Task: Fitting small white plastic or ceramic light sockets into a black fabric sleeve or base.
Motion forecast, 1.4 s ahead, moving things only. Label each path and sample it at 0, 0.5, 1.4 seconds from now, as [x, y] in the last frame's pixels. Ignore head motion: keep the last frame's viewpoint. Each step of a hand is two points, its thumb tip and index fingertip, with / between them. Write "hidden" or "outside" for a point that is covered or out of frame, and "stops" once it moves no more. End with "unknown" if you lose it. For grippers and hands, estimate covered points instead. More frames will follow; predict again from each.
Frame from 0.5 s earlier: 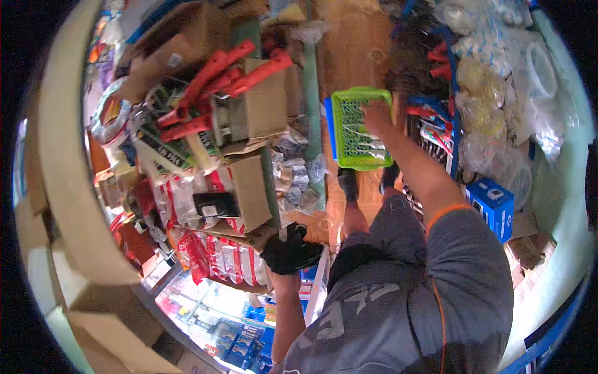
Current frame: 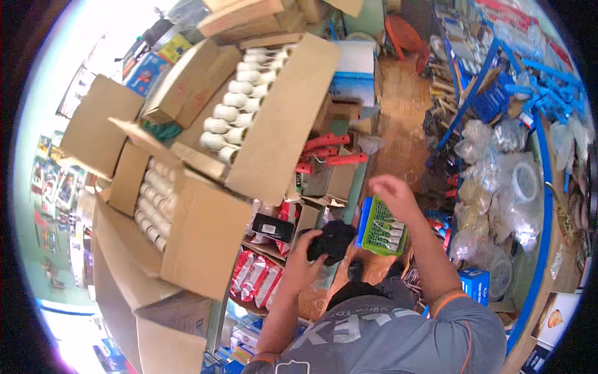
black fabric sleeve: [331, 241] [277, 257] [308, 244]
white light socket with stem: [228, 154] [232, 149] [312, 122]
left hand: [325, 258]/[319, 238] [282, 263]/[280, 259] [261, 239]/[281, 219]
right hand: [373, 190]/[369, 186] [212, 140]/[203, 123] [314, 148]/[306, 117]

